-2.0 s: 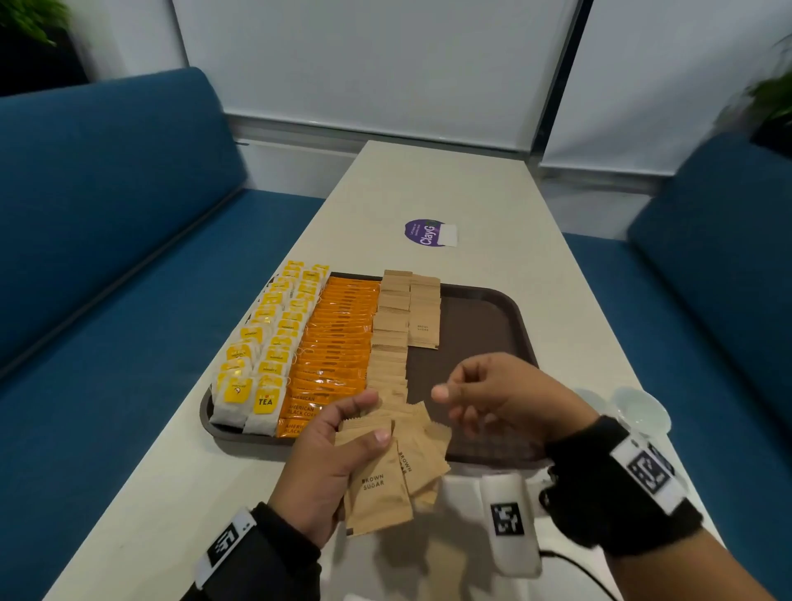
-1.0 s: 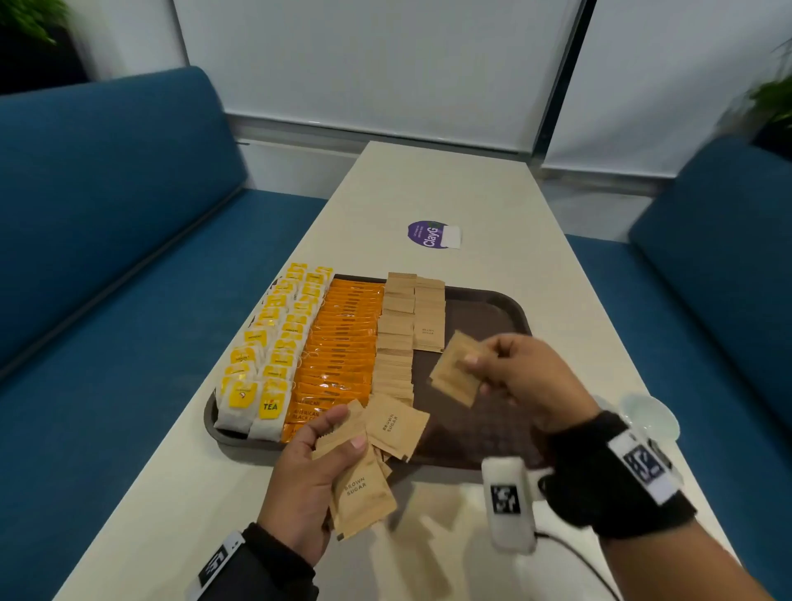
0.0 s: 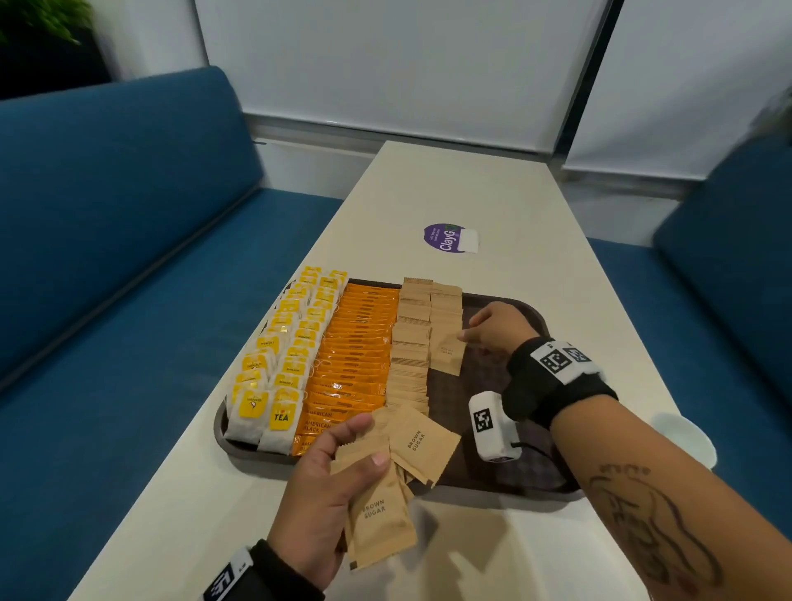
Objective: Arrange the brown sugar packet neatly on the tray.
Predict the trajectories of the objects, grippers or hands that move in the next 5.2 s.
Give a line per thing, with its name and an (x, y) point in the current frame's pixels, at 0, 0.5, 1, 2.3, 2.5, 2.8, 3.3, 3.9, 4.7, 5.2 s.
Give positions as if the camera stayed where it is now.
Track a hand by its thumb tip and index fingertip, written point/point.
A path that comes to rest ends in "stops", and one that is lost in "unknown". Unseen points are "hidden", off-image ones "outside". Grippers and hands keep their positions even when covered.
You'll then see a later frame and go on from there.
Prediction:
stack of brown sugar packets: (379, 491) (406, 525) (392, 517) (374, 502) (385, 512) (396, 521) (390, 520) (369, 496) (372, 500) (400, 529)
brown sugar packet: (422, 445) (454, 471) (470, 424) (445, 357) (445, 363) (445, 363) (445, 363) (445, 363) hidden hidden
brown sugar packet: hidden hidden (439, 483) (421, 464) (436, 471) (463, 464) (485, 445) (466, 352) (443, 368) (448, 375)
brown sugar packet: (379, 517) (408, 549) (389, 543) (371, 533) (382, 538) (395, 538) (391, 542) (366, 518) (369, 523) (398, 555)
left hand: (391, 471)/(381, 418) (425, 495)/(411, 439) (405, 488)/(393, 438) (389, 478)/(379, 428) (404, 484)/(393, 425) (411, 489)/(405, 425) (412, 487)/(401, 429) (385, 465)/(375, 416) (389, 474)/(381, 423) (422, 508)/(415, 442)
right hand: (457, 333)/(468, 328) (456, 493)/(461, 453) (473, 414)/(469, 397) (457, 335)/(462, 315) (436, 439)/(431, 407) (470, 473)/(467, 445) (491, 460)/(478, 419) (471, 363)/(467, 375) (447, 378)/(460, 373) (419, 468)/(437, 457)

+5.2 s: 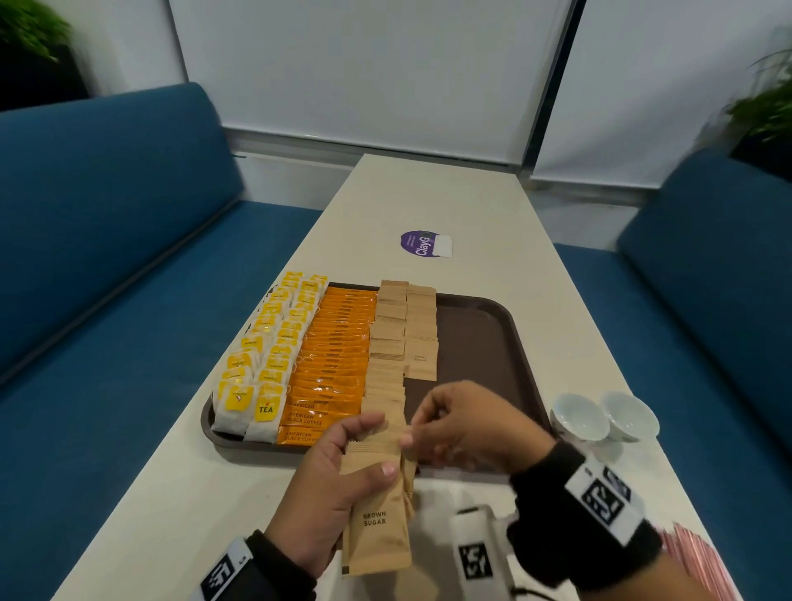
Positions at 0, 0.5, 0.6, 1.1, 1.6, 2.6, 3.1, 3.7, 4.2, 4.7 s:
stack of brown sugar packets: (377, 498) (373, 506) (366, 505) (345, 488) (363, 495) (361, 503) (362, 490) (385, 497) (386, 511) (369, 493)
brown sugar packet: (394, 440) (434, 403) (441, 378) (423, 364) (411, 363) hidden hidden hidden hidden hidden
brown sugar packet: hidden hidden hidden hidden (379, 433) (424, 366) (422, 371) (424, 379) (424, 379) hidden
brown sugar packet: (376, 520) (370, 528) (364, 528) (343, 510) (360, 517) (362, 511) (364, 499) (423, 491) (451, 421) (425, 387)
brown sugar packet: hidden hidden hidden hidden hidden hidden hidden hidden (387, 487) (372, 472)
left hand: (397, 478)/(391, 421) (394, 481)/(383, 422) (386, 481)/(376, 421) (366, 465)/(356, 412) (385, 476)/(369, 408) (381, 477)/(377, 437) (381, 461)/(373, 424) (396, 471)/(399, 429) (391, 499)/(388, 443) (374, 485)/(371, 431)
right hand: (394, 442)/(410, 432) (447, 381)/(452, 384) (451, 354)/(455, 357) (425, 350)/(433, 353) (393, 370)/(405, 372) (430, 358)/(432, 349) (420, 352)/(432, 353) (407, 493)/(422, 453) (459, 410)/(459, 402) (430, 382)/(432, 385)

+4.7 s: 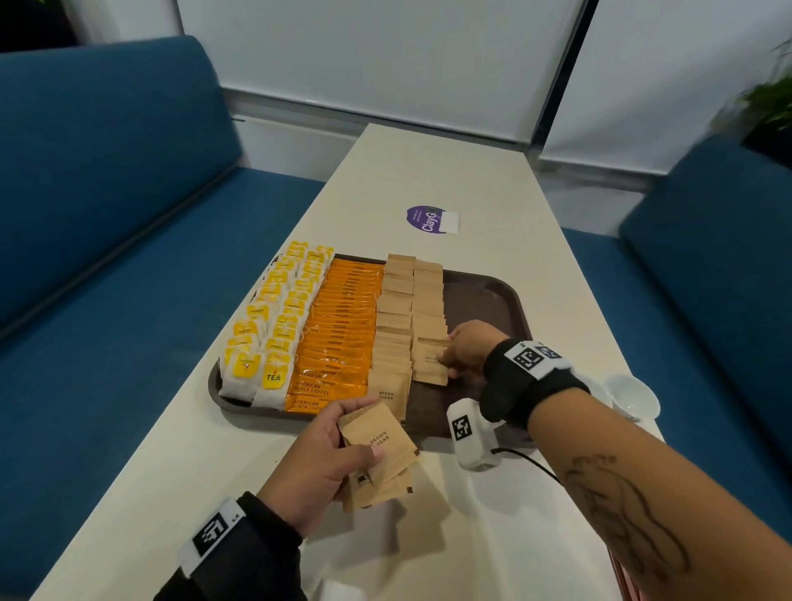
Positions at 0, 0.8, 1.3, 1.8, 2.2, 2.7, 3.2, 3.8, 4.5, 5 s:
stack of brown sugar packets: (377, 461) (393, 464) (410, 479) (367, 460) (365, 462) (399, 481) (411, 480) (382, 435) (413, 447) (445, 465)
brown sugar packet: (380, 441) (403, 440) (436, 447) (434, 368) (427, 374) (433, 374) (433, 374) hidden hidden hidden
brown sugar packet: hidden hidden hidden (368, 440) (370, 444) (415, 453) (453, 435) (431, 378) stops
brown sugar packet: hidden hidden hidden hidden hidden hidden (413, 482) (385, 435) (417, 448) (458, 474)
left hand: (382, 453)/(380, 402) (403, 456)/(398, 408) (411, 473)/(416, 416) (368, 456)/(368, 403) (370, 461)/(369, 410) (420, 484)/(411, 427) (405, 479)/(417, 417) (381, 435)/(372, 387) (408, 443)/(406, 406) (441, 480)/(446, 438)
right hand: (436, 357)/(439, 360) (426, 399)/(433, 379) (443, 441)/(473, 429) (449, 360)/(448, 353) (443, 368)/(440, 364) (427, 418)/(440, 406) (465, 434)/(476, 424) (440, 367)/(438, 363) (448, 400)/(460, 396) (467, 463)/(468, 431)

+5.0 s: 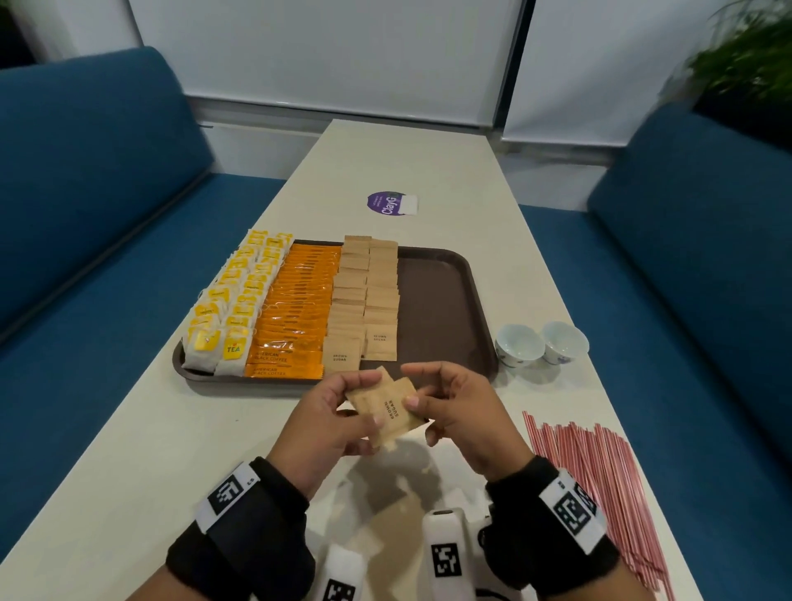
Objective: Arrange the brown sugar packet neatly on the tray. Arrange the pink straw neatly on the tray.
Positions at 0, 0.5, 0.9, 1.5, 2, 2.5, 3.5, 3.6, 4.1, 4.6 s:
brown sugar packet: (392, 409) (400, 436) (404, 357) (383, 351) (373, 345) hidden hidden hidden hidden hidden
brown sugar packet: hidden (367, 401) (335, 395) (329, 395) (352, 392) (382, 350) (377, 358) stops
bunch of pink straws: (599, 486) (599, 486) (599, 486) (599, 486) (599, 486) (599, 486) (599, 486) (599, 486) (604, 494) (568, 466)
left hand: (381, 418)/(382, 380) (384, 418)/(382, 385) (334, 394)/(336, 366) (329, 398)/(313, 357) (352, 398)/(341, 359) (329, 384)/(331, 360) (503, 463)/(502, 450) (528, 471)/(523, 456) (557, 470)/(571, 492) (541, 471)/(545, 482)
right hand: (403, 402)/(402, 372) (386, 427)/(399, 397) (408, 353)/(409, 347) (386, 342)/(398, 337) (370, 402)/(389, 383) (400, 357)/(402, 348) (588, 437)/(617, 434) (608, 455)/(637, 477) (552, 482)/(587, 482) (547, 472)/(562, 454)

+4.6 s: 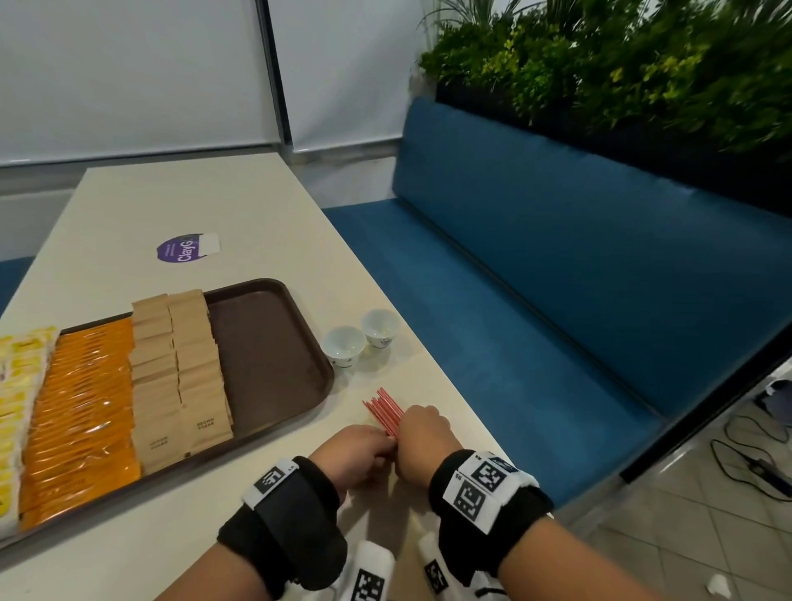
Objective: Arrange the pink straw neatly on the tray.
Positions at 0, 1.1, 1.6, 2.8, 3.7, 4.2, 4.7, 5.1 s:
bunch of pink straws: (400, 434) (385, 428) (325, 373) (238, 438) (229, 447) (214, 447) (225, 440) (219, 442)
left hand: (389, 447)/(388, 456) (373, 457)/(390, 453) (310, 431)/(343, 446) (169, 404)/(208, 399) (263, 430)/(249, 403) (260, 431)/(238, 425) (267, 434)/(245, 423) (245, 392)/(230, 391)
right hand: (398, 444)/(408, 421) (393, 432)/(399, 430) (305, 381)/(302, 372) (199, 466)/(202, 461) (218, 470)/(195, 460) (198, 475)/(177, 472) (168, 475)/(170, 461) (202, 494)/(195, 479)

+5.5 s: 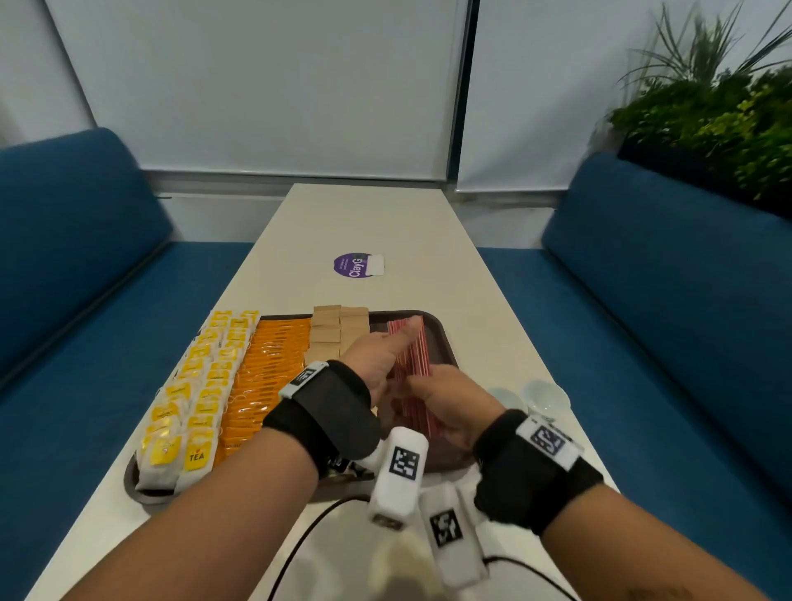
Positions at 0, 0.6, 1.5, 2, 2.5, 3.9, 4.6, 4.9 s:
bunch of pink straws: (411, 374) (403, 358) (407, 364) (405, 362) (407, 364) (397, 365) (409, 365) (409, 365)
left hand: (419, 319)/(423, 338) (392, 366)/(404, 365) (395, 368)/(398, 369) (396, 366)/(408, 364) (400, 379)/(413, 380) (404, 402)/(400, 403) (377, 379)/(385, 382) (290, 475)/(296, 453)
right hand: (396, 391)/(386, 389) (388, 374)/(396, 373) (417, 375)/(416, 361) (401, 387)/(414, 366) (434, 336)/(431, 339) (394, 338)/(392, 336) (411, 304)/(407, 289) (402, 486)/(396, 454)

